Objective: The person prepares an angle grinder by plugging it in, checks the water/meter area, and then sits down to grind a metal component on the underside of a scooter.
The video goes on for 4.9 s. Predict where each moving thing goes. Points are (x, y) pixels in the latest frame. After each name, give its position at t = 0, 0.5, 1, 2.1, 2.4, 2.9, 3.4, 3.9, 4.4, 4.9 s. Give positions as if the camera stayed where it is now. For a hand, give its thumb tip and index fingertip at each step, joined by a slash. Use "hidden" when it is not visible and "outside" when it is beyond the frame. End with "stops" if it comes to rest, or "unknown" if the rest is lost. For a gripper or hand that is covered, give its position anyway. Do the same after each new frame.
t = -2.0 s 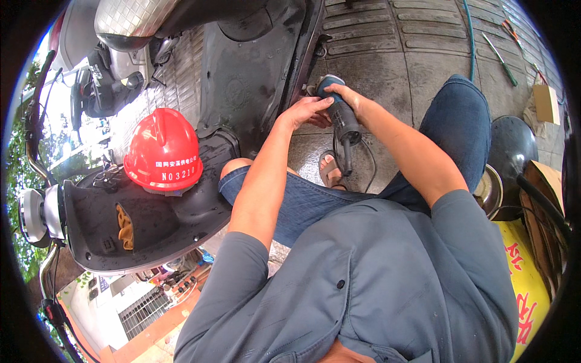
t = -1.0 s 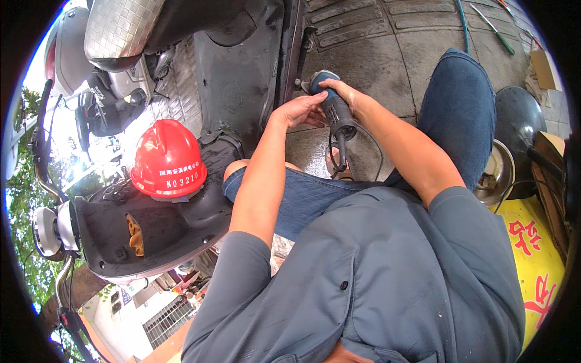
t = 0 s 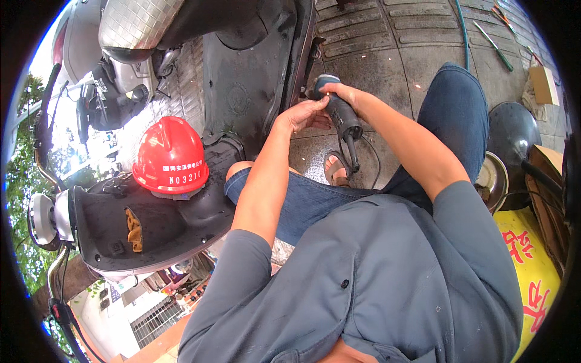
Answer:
blue and black angle grinder: (340, 109) (348, 104) (344, 95) (352, 100) (350, 102) (341, 101) (398, 46) (449, 42) (429, 39) (426, 44)
black scooter kickstand: (310, 64) (310, 64) (310, 64) (310, 64) (310, 64) (310, 64) (303, 68) (334, 92) (327, 93) (321, 76)
left hand: (327, 96)/(334, 113) (337, 88)/(349, 97) (332, 79)/(346, 86) (340, 82)/(351, 92) (337, 82)/(347, 92) (332, 84)/(340, 92) (307, 50)/(323, 48) (351, 105)/(353, 116) (349, 98)/(354, 107) (339, 64)/(351, 71)
right hand: (319, 88)/(321, 103) (326, 83)/(328, 99) (316, 80)/(322, 96) (327, 81)/(331, 97) (324, 83)/(328, 98) (319, 81)/(322, 94) (398, 14)/(397, 22) (438, 6)/(432, 16) (421, 7)/(419, 17) (425, 10)/(424, 18)

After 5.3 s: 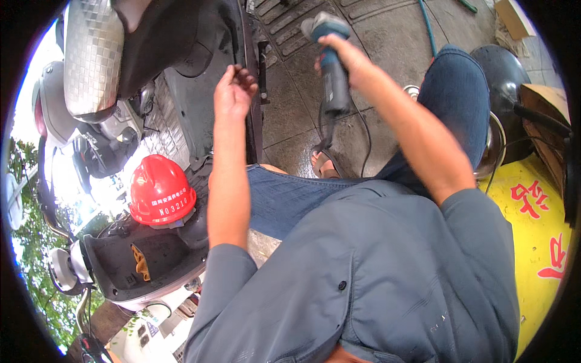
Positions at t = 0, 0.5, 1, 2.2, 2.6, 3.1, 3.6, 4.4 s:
blue and black angle grinder: (333, 71) (303, 119) (298, 119) (303, 113) stops
left hand: (236, 67)/(244, 70) (301, 96)/(308, 107) (296, 96)/(297, 115) (297, 95)/(303, 101) stops
right hand: (322, 41)/(323, 50) (296, 91)/(291, 106) (290, 92)/(284, 110) stops

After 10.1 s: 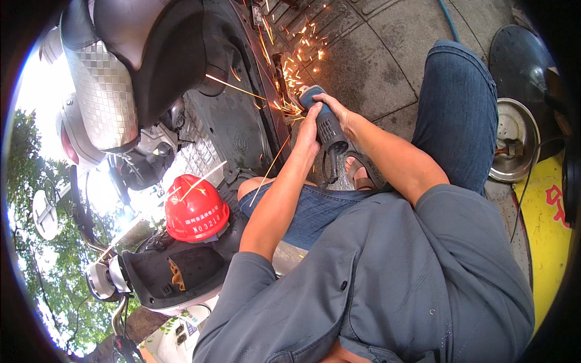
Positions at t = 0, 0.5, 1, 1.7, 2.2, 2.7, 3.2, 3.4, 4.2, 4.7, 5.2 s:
blue and black angle grinder: (327, 121) (325, 124) (326, 124) (328, 121) (337, 112) (331, 111) (332, 111) (326, 111) stops
left hand: (318, 104)/(324, 107) (317, 107)/(323, 110) (317, 107)/(323, 111) (319, 106)/(329, 110) (312, 98)/(339, 97) (303, 98)/(331, 95) (303, 100)/(329, 97) stops
right hand: (313, 97)/(310, 112) (313, 100)/(310, 116) (314, 100)/(309, 116) (315, 98)/(312, 115) (310, 96)/(320, 111) (299, 96)/(309, 109) (300, 99)/(308, 108) (298, 99)/(306, 109) (297, 100)/(306, 111) (297, 98)/(302, 107) (297, 95)/(302, 104)

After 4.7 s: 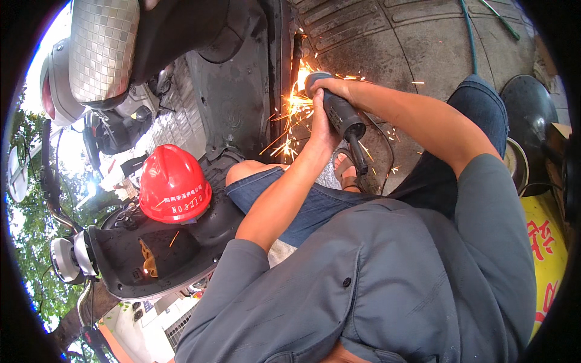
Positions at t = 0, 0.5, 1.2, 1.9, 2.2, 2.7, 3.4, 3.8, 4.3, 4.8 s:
blue and black angle grinder: (337, 107) (336, 105) (345, 109) (339, 110) (347, 105) (347, 108) (337, 107) (352, 83) (430, 26) (430, 20)
black scooter kickstand: (295, 62) (295, 62) (295, 62) (295, 62) (295, 62) (295, 62) (295, 62) (295, 62) (296, 68) (321, 95)
left hand: (315, 88)/(340, 93) (314, 85)/(338, 90) (323, 89)/(344, 95) (320, 91)/(340, 96) (329, 84)/(349, 90) (328, 89)/(347, 95) (317, 91)/(338, 95) (330, 75)/(332, 74) (345, 58)/(316, 45) (394, 153)/(387, 148)
right hand: (309, 84)/(311, 94) (309, 81)/(311, 92) (316, 86)/(321, 102) (313, 86)/(315, 101) (323, 80)/(323, 95) (322, 85)/(323, 101) (309, 84)/(311, 98) (334, 55)/(338, 66) outside outside

